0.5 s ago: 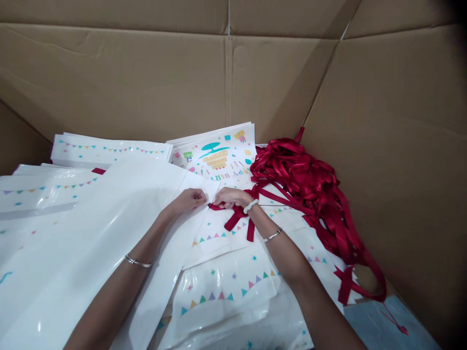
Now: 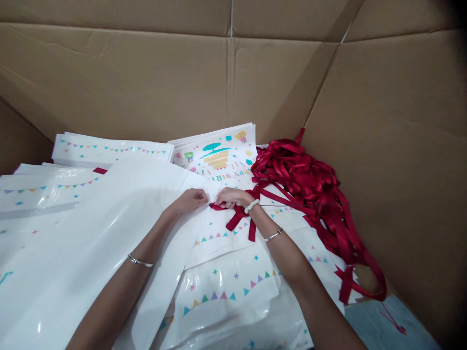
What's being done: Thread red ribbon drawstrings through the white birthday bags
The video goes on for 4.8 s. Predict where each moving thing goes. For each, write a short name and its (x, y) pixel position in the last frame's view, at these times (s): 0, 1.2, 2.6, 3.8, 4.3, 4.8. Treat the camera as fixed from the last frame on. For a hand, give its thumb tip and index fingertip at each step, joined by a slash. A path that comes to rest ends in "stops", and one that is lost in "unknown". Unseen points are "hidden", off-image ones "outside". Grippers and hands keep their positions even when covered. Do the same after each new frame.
white plastic birthday bag: (118, 241) (118, 242) (105, 256) (103, 261) (105, 259) (109, 259)
red ribbon drawstring: (219, 206) hidden (218, 205) (231, 196) (231, 199) (220, 203)
left hand: (207, 202)/(205, 204) (207, 202)/(206, 203) (197, 210)/(206, 204) stops

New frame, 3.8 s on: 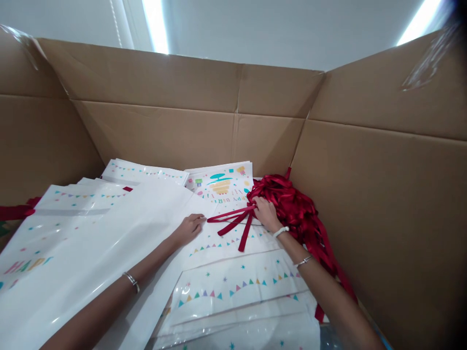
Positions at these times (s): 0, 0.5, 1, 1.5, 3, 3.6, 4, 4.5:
red ribbon drawstring: (229, 216) (229, 218) (219, 221) (219, 220) hidden (218, 223) stops
right hand: (256, 207)/(251, 202) (254, 213)/(250, 208) (224, 213)/(228, 216) (224, 217)/(224, 219) unknown

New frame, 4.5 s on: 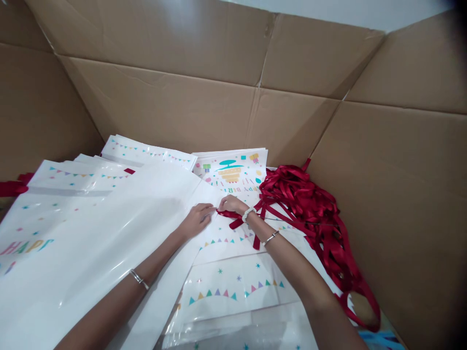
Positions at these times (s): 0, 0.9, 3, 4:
red ribbon drawstring: (228, 214) (230, 212) (241, 206) (237, 212)
right hand: (220, 211)/(221, 210) (239, 214)/(248, 221) (268, 196)/(265, 193) (254, 208)/(250, 198)

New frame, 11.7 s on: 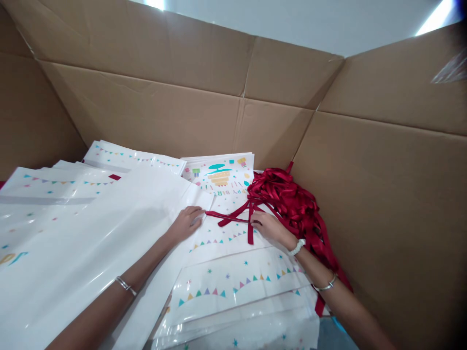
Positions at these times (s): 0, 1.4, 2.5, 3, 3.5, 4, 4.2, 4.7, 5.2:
white plastic birthday bag: (118, 250) (118, 252) (116, 255) (116, 256) (117, 258) (138, 259) (139, 260) (157, 266) (133, 274)
red ribbon drawstring: (225, 217) (207, 205) (198, 199) (199, 202) (208, 205) (224, 201) (225, 204) (237, 210) (226, 210)
thin metal threading rod: (252, 223) (229, 200) (236, 171) (226, 197) (233, 204) (239, 207) (236, 206) (234, 211) (232, 215)
left hand: (200, 218)/(206, 212) (194, 212)/(192, 214) (191, 212)/(191, 215) (193, 213)/(192, 217) (201, 212)/(201, 217) (217, 212)/(220, 219) (218, 213)/(222, 219) (141, 181)/(127, 191) (157, 192)/(145, 200)
right hand: (253, 222)/(253, 228) (226, 195)/(223, 198) (216, 178)/(219, 179) (226, 195)/(224, 200) (238, 203)/(236, 207) (241, 208)/(240, 211) (231, 205)/(230, 209) (243, 215)/(241, 218) (232, 216)/(229, 217)

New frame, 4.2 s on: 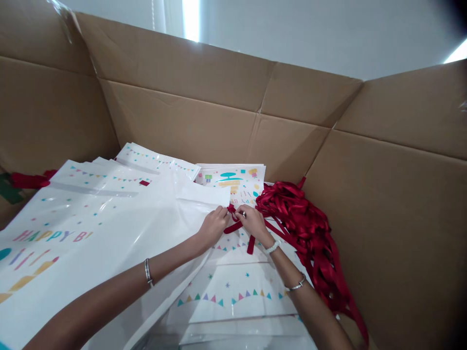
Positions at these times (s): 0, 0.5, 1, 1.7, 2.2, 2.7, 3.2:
white plastic birthday bag: (150, 253) (164, 263) (143, 265) (135, 266) (143, 257) stops
red ribbon drawstring: (233, 212) (243, 219) (233, 218) (229, 220) (222, 220) (226, 223) (227, 221)
thin metal threading rod: (243, 215) (241, 219) (239, 223) (242, 233) hidden hidden hidden
left hand: (225, 219)/(228, 225) (161, 181)/(148, 189) (173, 192)/(162, 198) (205, 235)/(208, 235) (211, 232)/(212, 233) (209, 233)/(211, 235) (214, 235)/(216, 235)
right hand: (239, 213)/(237, 217) (250, 225)/(247, 228) (238, 224)/(235, 225) (244, 234)/(241, 235) (223, 222)/(221, 225) (230, 226)/(224, 229) (227, 225)/(223, 228)

